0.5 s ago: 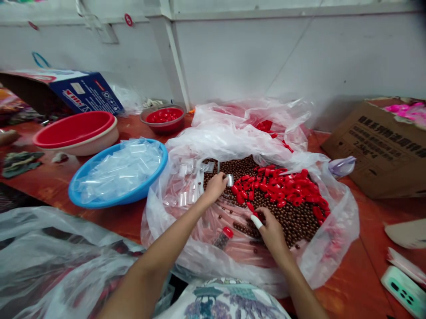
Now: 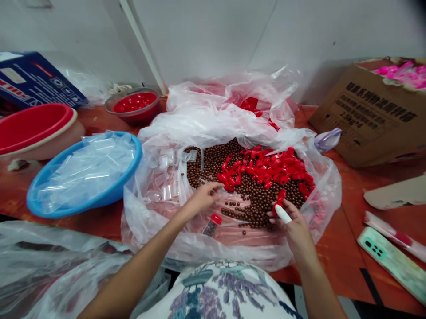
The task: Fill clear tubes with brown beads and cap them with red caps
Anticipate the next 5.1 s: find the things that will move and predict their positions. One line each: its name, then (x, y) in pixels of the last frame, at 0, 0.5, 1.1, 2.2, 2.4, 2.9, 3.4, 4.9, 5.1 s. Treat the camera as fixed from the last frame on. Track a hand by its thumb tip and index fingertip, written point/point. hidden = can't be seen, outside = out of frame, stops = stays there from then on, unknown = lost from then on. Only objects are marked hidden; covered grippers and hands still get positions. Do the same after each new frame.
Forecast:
clear plastic tube: (216, 192) (242, 198) (246, 198) (254, 203) (248, 205) (241, 209) (242, 210) (219, 221) (185, 239)
red plastic cap: (280, 200) (282, 205) (281, 206) (274, 205) (268, 202) (248, 202) (246, 201) (220, 211) (184, 229)
left hand: (220, 194)/(224, 184) (241, 199)/(245, 197) (248, 197)/(250, 193) (255, 205)/(255, 193) (246, 207)/(248, 196) (242, 210)/(244, 198) (243, 212)/(243, 200) (218, 202)/(225, 197) (209, 210)/(210, 212)
right hand: (276, 209)/(278, 200) (279, 213)/(279, 207) (281, 210)/(278, 206) (281, 209)/(284, 206) (273, 205)/(275, 200) (255, 208)/(249, 199) (246, 217)/(245, 197) (232, 235)/(237, 204) (241, 222)/(239, 204)

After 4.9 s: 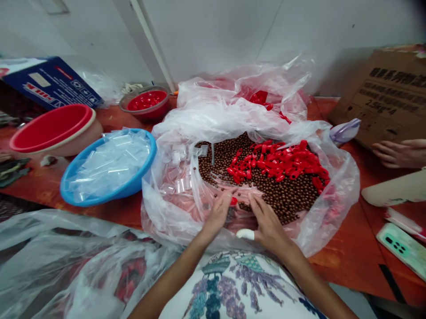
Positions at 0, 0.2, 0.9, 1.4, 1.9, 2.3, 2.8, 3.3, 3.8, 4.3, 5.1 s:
clear plastic tube: (231, 212) (199, 227) outside hidden hidden hidden hidden hidden hidden hidden hidden
red plastic cap: (233, 202) (200, 217) outside hidden hidden hidden hidden hidden hidden hidden hidden
clear plastic tube: hidden hidden hidden hidden hidden (241, 187) (248, 184) (262, 184) (272, 190) (249, 192) (236, 197)
left hand: (230, 193)/(236, 189) (221, 201)/(222, 203) outside (161, 192)/(166, 189) (185, 182)/(185, 172) (242, 187)/(247, 184) (246, 182)/(248, 178) (267, 185)/(268, 180) (272, 188)/(272, 182) (248, 194)/(249, 184) (235, 197)/(235, 186)
right hand: (244, 225)/(248, 196) (253, 213)/(251, 195) (253, 217)/(238, 205) (246, 215)/(232, 206) (260, 203)/(251, 196) (279, 206)/(268, 195) (291, 209)/(281, 197) (290, 209)/(281, 198) (293, 204)/(286, 194) (272, 190)/(263, 182) (257, 185)/(255, 175)

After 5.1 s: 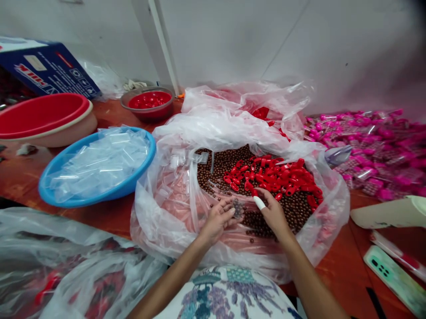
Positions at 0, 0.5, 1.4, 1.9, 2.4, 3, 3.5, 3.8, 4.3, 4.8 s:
clear plastic tube: (236, 210) (239, 215) (245, 219) (243, 222) (245, 223) (238, 231) (232, 235) (223, 235) stops
red plastic cap: (252, 190) (253, 196) (246, 207) (242, 208) (243, 209) (238, 218) (234, 222) (222, 225) stops
red plastic cap: hidden hidden hidden hidden hidden hidden hidden hidden (229, 186) (264, 209)
left hand: (237, 211)/(236, 199) (240, 218)/(240, 206) (245, 223)/(246, 210) (243, 222)/(245, 210) (244, 222)/(243, 211) (241, 213)/(250, 221) (238, 215)/(240, 207) (209, 175)/(215, 169) (209, 158)/(211, 154) (233, 200)/(237, 190)
right hand: (257, 199)/(255, 189) (260, 206)/(257, 195) (255, 210)/(248, 204) (252, 217)/(244, 206) (243, 228)/(244, 209) (241, 240)/(249, 212) (236, 241)/(237, 216) (227, 255)/(224, 221) (232, 198)/(227, 195) (266, 214)/(265, 202)

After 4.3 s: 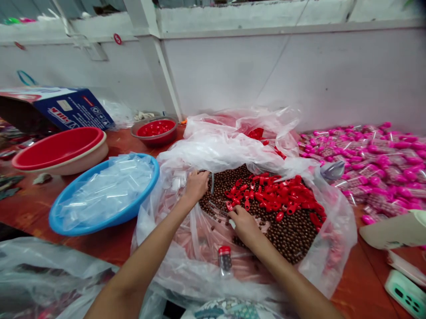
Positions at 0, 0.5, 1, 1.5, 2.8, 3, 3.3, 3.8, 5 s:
clear plastic tube: hidden (231, 213) (249, 226) (256, 230) (270, 237) (263, 236) (259, 235) (260, 234) (251, 244)
red plastic cap: (230, 206) (266, 230) (287, 236) (287, 237) (282, 219) (263, 222) (260, 221) (264, 225) (253, 231)
left hand: (209, 179)/(211, 175) (234, 221)/(238, 210) (254, 228)/(255, 227) (259, 227)/(262, 226) (270, 243)/(270, 231) (266, 241)/(267, 230) (264, 241)/(263, 229) (259, 238)/(260, 225) (253, 224)/(258, 232)
right hand: (234, 219)/(228, 216) (268, 236)/(267, 222) (292, 245)/(292, 229) (297, 247)/(292, 235) (284, 231)/(282, 220) (273, 232)/(268, 221) (271, 232)/(265, 222) (276, 237)/(267, 220) (251, 258)/(256, 227)

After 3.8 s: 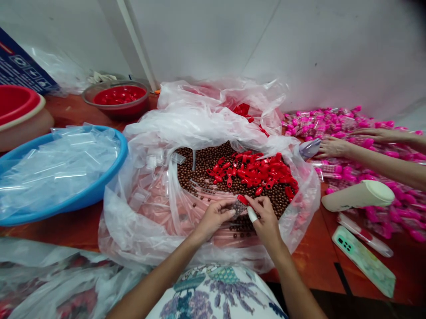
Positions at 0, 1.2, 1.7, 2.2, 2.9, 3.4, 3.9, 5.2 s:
clear plastic tube: (238, 208) (230, 218) (233, 221) (228, 223) (227, 226) (224, 231) (218, 238) hidden
red plastic cap: (243, 200) (232, 207) (236, 211) (234, 213) (228, 214) (225, 220) (224, 227) hidden
left hand: (237, 213)/(239, 201) (232, 200)/(237, 207) (232, 203)/(236, 203) (227, 203)/(234, 201) (224, 202)/(237, 216) unknown
right hand: (253, 210)/(246, 195) (229, 230)/(235, 203) (233, 231)/(241, 205) (244, 221)/(254, 198) (227, 233)/(230, 209) (227, 232)/(227, 214) (231, 237)/(227, 224) (226, 251)/(209, 245)

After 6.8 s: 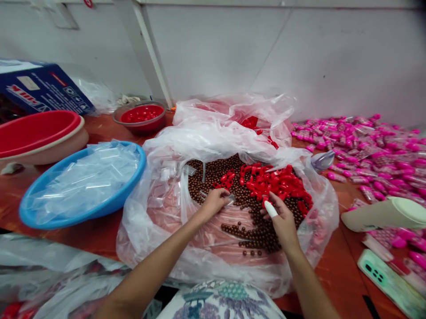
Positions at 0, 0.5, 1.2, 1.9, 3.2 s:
clear plastic tube: (228, 199) (245, 197) (241, 199) (260, 212) (245, 225)
red plastic cap: (266, 200) (269, 220) (259, 240) (270, 233) (257, 221)
left hand: (230, 201)/(232, 197) (245, 198)/(247, 188) (241, 201)/(242, 193) (261, 211)/(257, 205) (248, 231)/(248, 220)
right hand: (266, 204)/(268, 192) (270, 227)/(275, 214) (263, 239)/(262, 236) (276, 239)/(270, 226) (259, 227)/(257, 214)

